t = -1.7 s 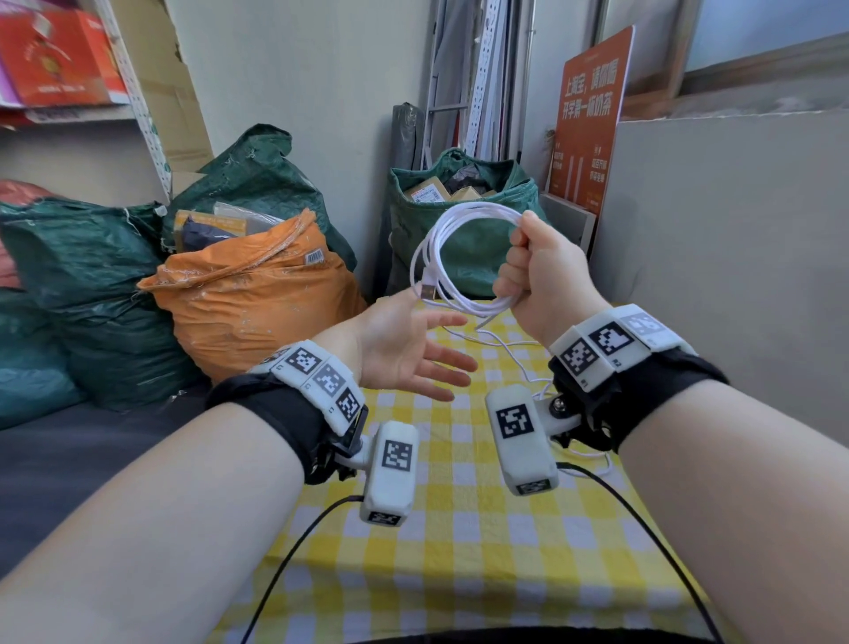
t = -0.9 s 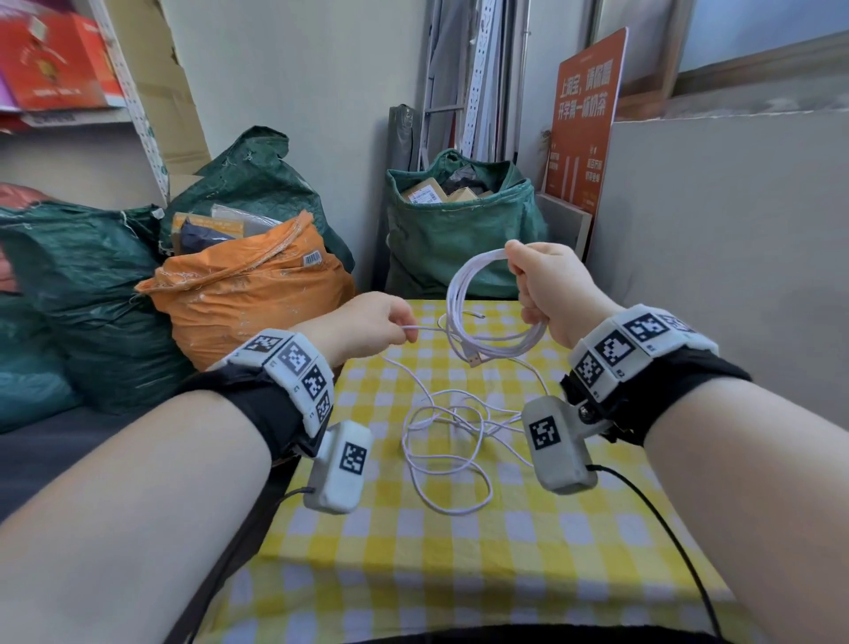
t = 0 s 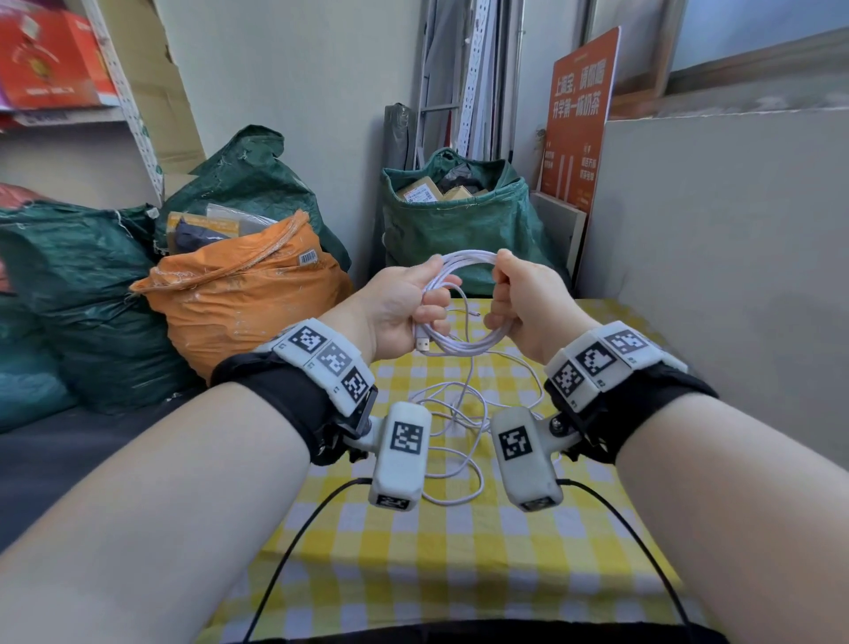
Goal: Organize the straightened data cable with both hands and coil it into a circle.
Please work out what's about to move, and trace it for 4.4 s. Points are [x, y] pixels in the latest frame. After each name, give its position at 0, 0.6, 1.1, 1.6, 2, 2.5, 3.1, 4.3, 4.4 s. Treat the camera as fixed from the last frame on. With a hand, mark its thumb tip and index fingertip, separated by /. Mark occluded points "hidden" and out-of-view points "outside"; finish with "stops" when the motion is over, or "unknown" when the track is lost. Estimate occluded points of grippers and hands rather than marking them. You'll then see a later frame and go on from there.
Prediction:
white USB data cable: [466, 304] [441, 330] [443, 324] [434, 326] [440, 327] [443, 315] [447, 329] [433, 281] [433, 283]
left hand: [437, 254]/[460, 280] [448, 269]/[433, 291] [437, 276]/[431, 303] [440, 252]/[427, 284] [423, 270]/[424, 288] [430, 237]/[413, 268] [445, 259]/[442, 291] [379, 237]/[376, 267] [380, 239]/[379, 268]
right hand: [496, 258]/[501, 277] [453, 315]/[468, 328] [462, 267]/[466, 291] [443, 265]/[460, 297] [446, 253]/[460, 287] [451, 243]/[450, 289] [434, 251]/[449, 289] [482, 231]/[449, 305] [474, 232]/[443, 300]

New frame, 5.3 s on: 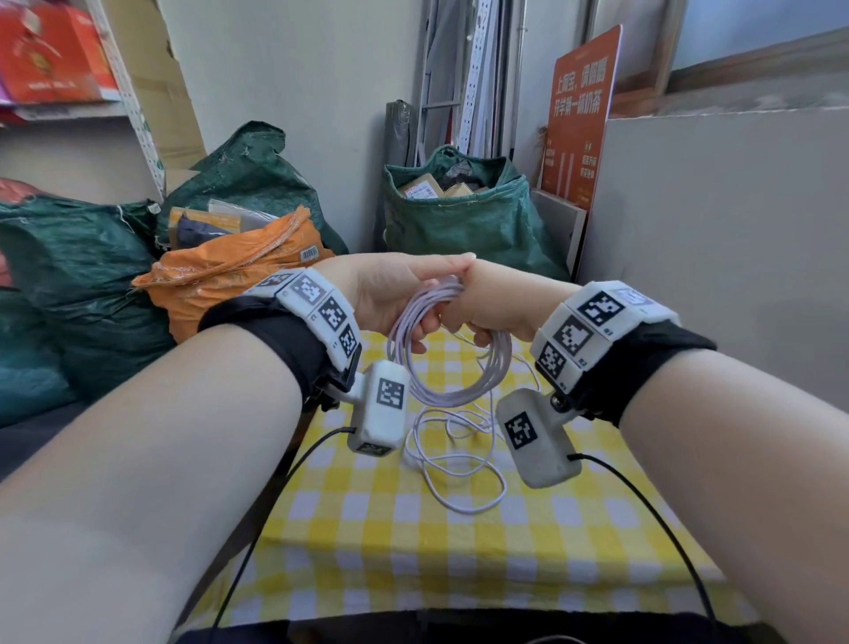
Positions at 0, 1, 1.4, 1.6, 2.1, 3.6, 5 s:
white USB data cable: [451, 345] [453, 339] [453, 290] [462, 298] [447, 338] [456, 296] [436, 277]
left hand: [478, 266]/[452, 325] [455, 276]/[445, 305] [420, 240]/[417, 268] [424, 264]/[437, 285] [456, 259]/[456, 304] [450, 219]/[425, 258] [407, 220]/[384, 254]
right hand: [447, 322]/[439, 320] [445, 300]/[439, 281] [467, 261]/[472, 282] [475, 266]/[484, 280] [434, 290]/[442, 288] [467, 264]/[490, 285] [478, 234]/[459, 287]

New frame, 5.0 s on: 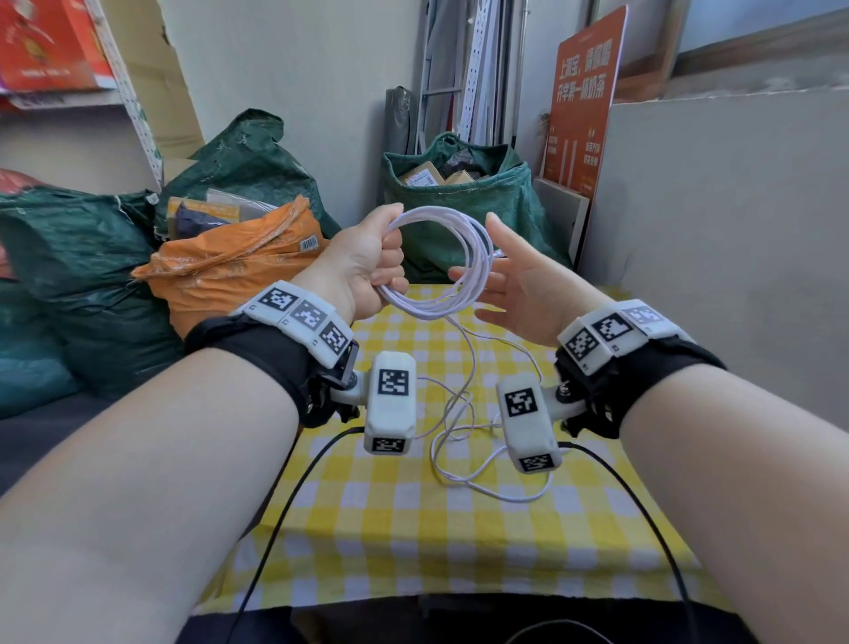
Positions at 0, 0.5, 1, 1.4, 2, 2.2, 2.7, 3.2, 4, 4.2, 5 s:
white USB data cable: [435, 264] [447, 282] [461, 299] [460, 343] [452, 323] [458, 336] [440, 380] [441, 348] [358, 273] [361, 271] [404, 240]
left hand: [405, 206]/[381, 240] [426, 223]/[399, 258] [437, 238]/[428, 285] [453, 234]/[447, 312] [421, 273]/[438, 293] [422, 286]/[437, 306] [451, 309]/[432, 330] [424, 277]/[419, 320] [298, 208]/[304, 234] [310, 193]/[313, 225] [355, 153]/[359, 188]
right hand: [477, 219]/[458, 275] [455, 254]/[458, 254] [478, 267]/[468, 269] [435, 295]/[424, 248] [451, 296]/[459, 298] [452, 300]/[456, 302] [434, 316]/[430, 309] [455, 315]/[448, 318] [467, 367]/[464, 369] [483, 373]/[465, 380] [429, 383]/[427, 395]

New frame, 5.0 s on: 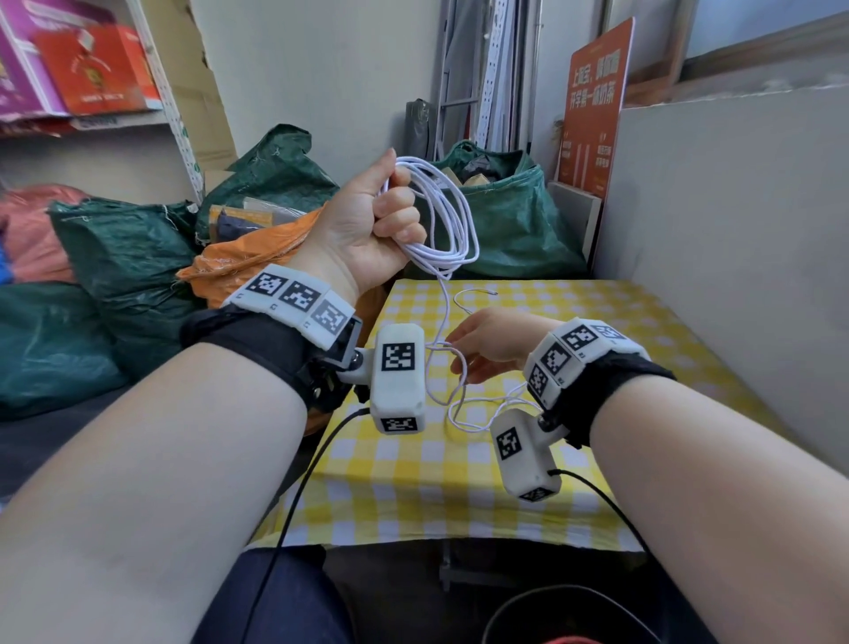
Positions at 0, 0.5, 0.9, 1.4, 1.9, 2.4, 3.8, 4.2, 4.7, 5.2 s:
white USB data cable: [432, 223] [412, 286] [429, 314] [443, 302] [431, 260] [397, 277] [404, 311] [435, 306] [447, 282] [446, 328]
left hand: [396, 152]/[399, 178] [424, 254]/[422, 263] [440, 280]/[445, 288] [461, 273]/[473, 275] [451, 287]/[431, 273] [385, 296]/[391, 291] [409, 257]/[398, 279] [434, 241]/[430, 268] [426, 247]/[421, 265] [448, 312]/[465, 304]
right hand: [452, 348]/[450, 359] [448, 307]/[447, 314] [466, 268]/[462, 279] [466, 267]/[469, 282] [494, 264]/[489, 279] [561, 294]/[559, 310] [563, 306]/[561, 316] [417, 271]/[436, 305] [464, 244]/[477, 268] [430, 281]/[447, 283]

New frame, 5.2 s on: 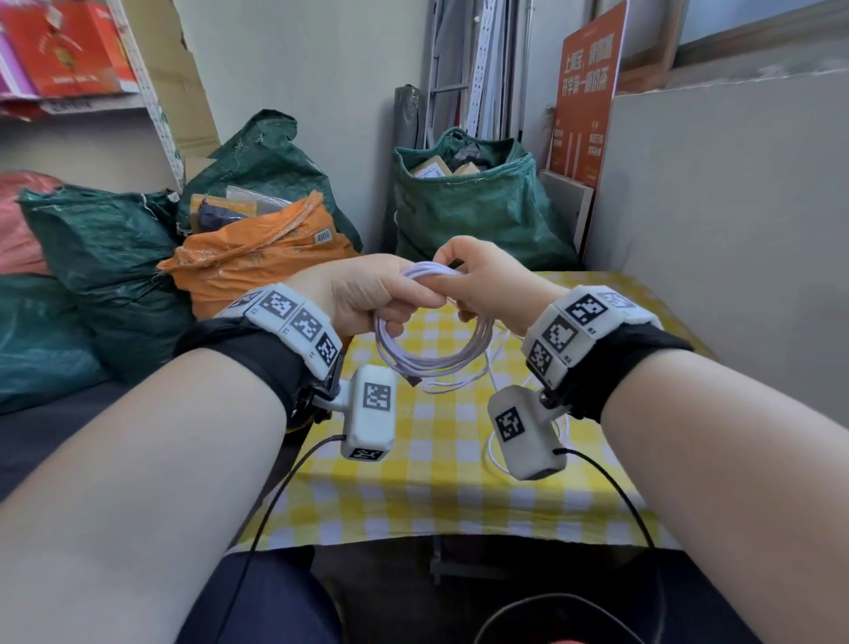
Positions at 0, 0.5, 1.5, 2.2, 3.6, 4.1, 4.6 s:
white USB data cable: [434, 324] [445, 314] [478, 288] [476, 305] [441, 290] [446, 279] [449, 296]
left hand: [436, 307]/[453, 298] [430, 245]/[409, 286] [461, 254]/[453, 276] [468, 267]/[468, 282] [426, 262]/[431, 270] [415, 250]/[422, 270] [439, 267]/[431, 287]
right hand: [417, 275]/[435, 276] [453, 279]/[462, 292] [481, 272]/[484, 274] [471, 281]/[479, 285] [463, 299]/[463, 298] [492, 307]/[478, 315] [516, 304]/[498, 303]

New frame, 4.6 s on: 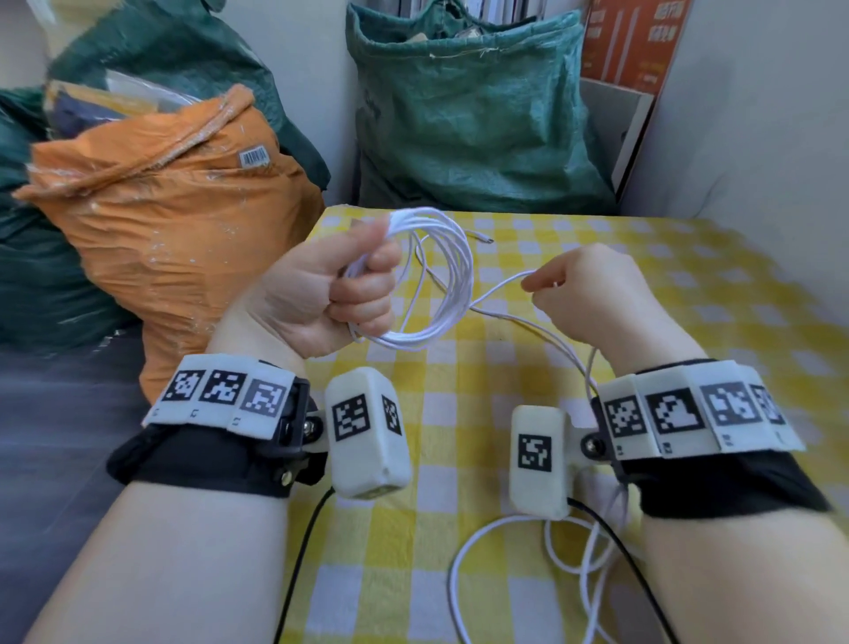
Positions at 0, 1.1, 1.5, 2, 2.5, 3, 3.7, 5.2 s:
white USB data cable: [418, 279] [408, 256] [411, 255] [444, 239] [462, 229] [465, 231] [488, 254] [497, 240]
left hand: [389, 217]/[373, 264] [435, 256]/[442, 270] [434, 251]/[437, 271] [436, 198]/[450, 236] [407, 169]/[413, 209] [437, 177]/[432, 208] [436, 183]/[457, 233] [452, 197]/[465, 225]
right hand: [548, 292]/[514, 289] [492, 306]/[490, 272] [479, 290]/[492, 302] [450, 268]/[441, 301] [481, 210]/[487, 241] [472, 208]/[470, 226] [508, 182]/[527, 224] [541, 168]/[552, 215]

